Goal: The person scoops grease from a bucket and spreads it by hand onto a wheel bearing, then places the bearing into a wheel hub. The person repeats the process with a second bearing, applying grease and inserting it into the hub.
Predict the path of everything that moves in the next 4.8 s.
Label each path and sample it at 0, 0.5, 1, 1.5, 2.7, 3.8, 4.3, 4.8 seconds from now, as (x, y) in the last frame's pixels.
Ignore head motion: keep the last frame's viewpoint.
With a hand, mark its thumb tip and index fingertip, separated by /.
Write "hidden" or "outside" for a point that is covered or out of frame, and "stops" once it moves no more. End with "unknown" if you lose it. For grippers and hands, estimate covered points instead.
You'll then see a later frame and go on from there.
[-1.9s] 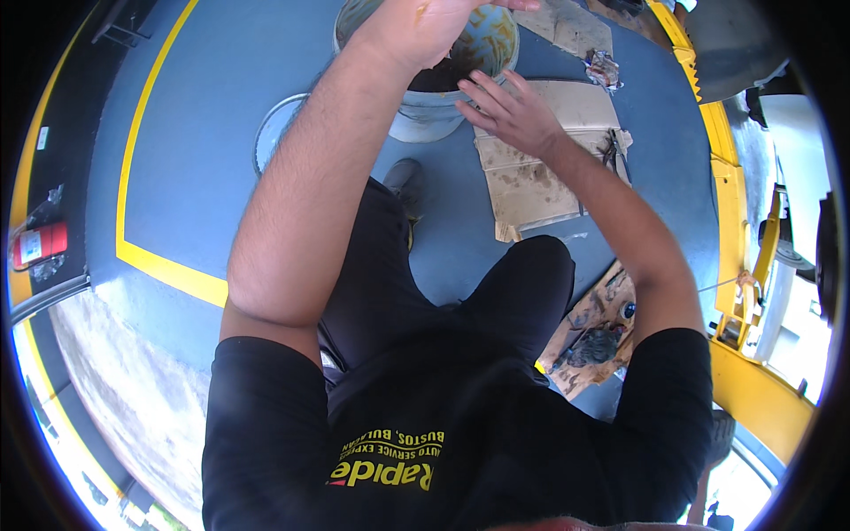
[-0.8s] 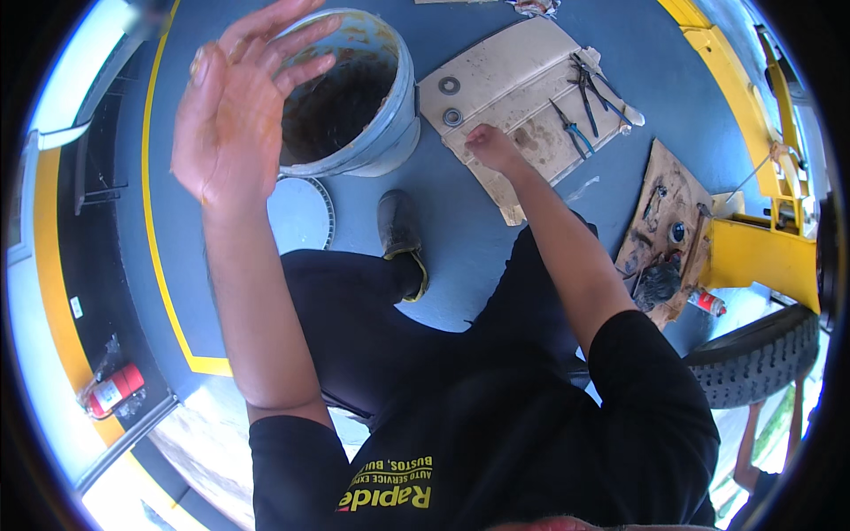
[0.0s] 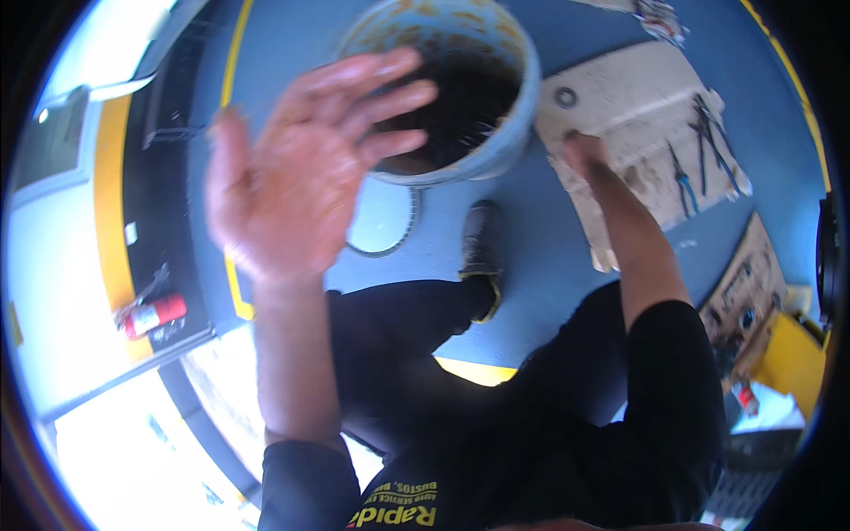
metal tapered roller wheel bearing: (572, 138) (583, 178) (561, 144) (580, 145) hidden hidden hidden hidden
left hand: (192, 125)/(367, 49) (172, 91)/outside (242, 46)/outside unknown
right hand: (569, 149)/(573, 143) (589, 165)/(583, 172) (537, 132)/(539, 137) (581, 101)/(563, 137) (557, 126)/(555, 163) (530, 86)/(539, 140) (529, 57)/(523, 70) (544, 81)/(518, 61)

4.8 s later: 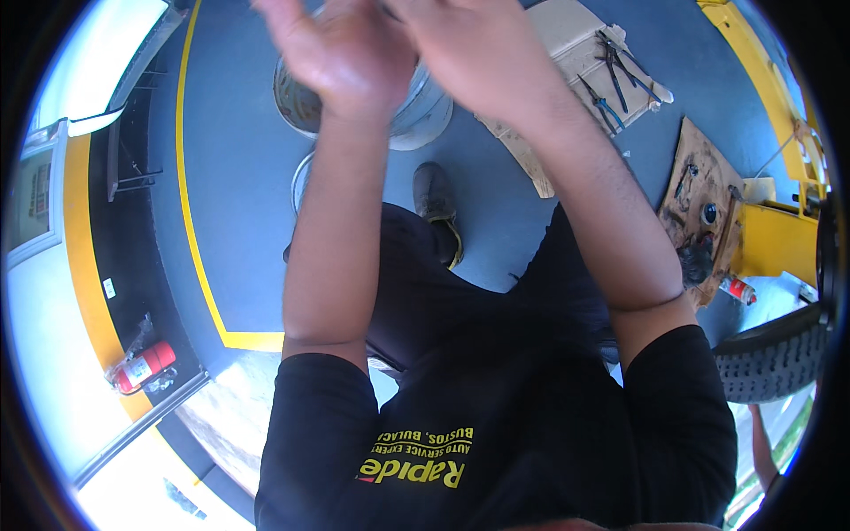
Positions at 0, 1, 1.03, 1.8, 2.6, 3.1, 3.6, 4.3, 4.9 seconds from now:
metal tapered roller wheel bearing: hidden hidden hidden hidden hidden (412, 3) outside outside (423, 25)
left hand: outside (261, 19)/outside (266, 14)/outside (208, 33)/outside (206, 27)/outside (235, 24)/outside (240, 5)/outside outside outside
right hand: outside (364, 9)/(394, 15) (365, 9)/(396, 16) outside outside outside outside outside outside/(438, 26)

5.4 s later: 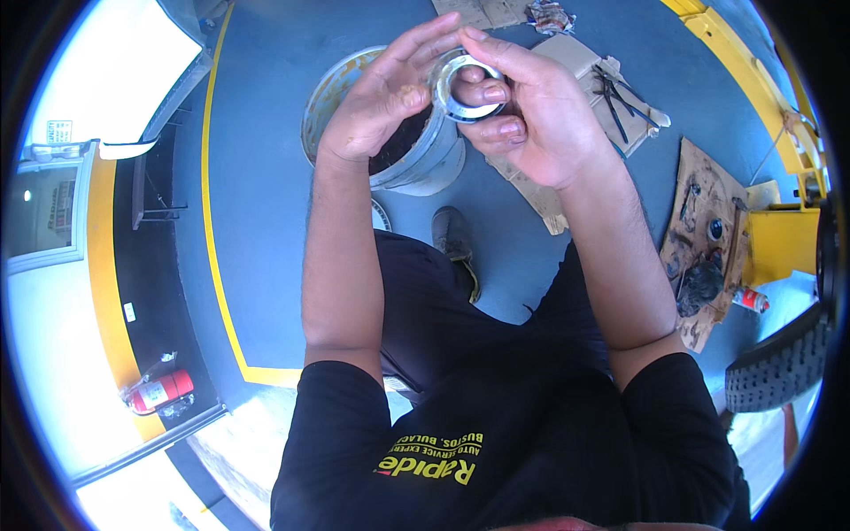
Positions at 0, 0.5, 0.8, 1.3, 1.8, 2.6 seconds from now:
metal tapered roller wheel bearing: (471, 88) (439, 69) (440, 73) (416, 66) (411, 121) (437, 104)
left hand: (412, 89)/(459, 20) (373, 12)/outside (315, 37)/outside (308, 63)/(471, 14) (326, 26)/outside (400, 30)/(421, 24)
right hand: (464, 29)/(486, 87) (406, 69)/(434, 77) (408, 75)/(428, 78) (398, 39)/(403, 61) (394, 125)/(421, 105) (413, 122)/(437, 88)

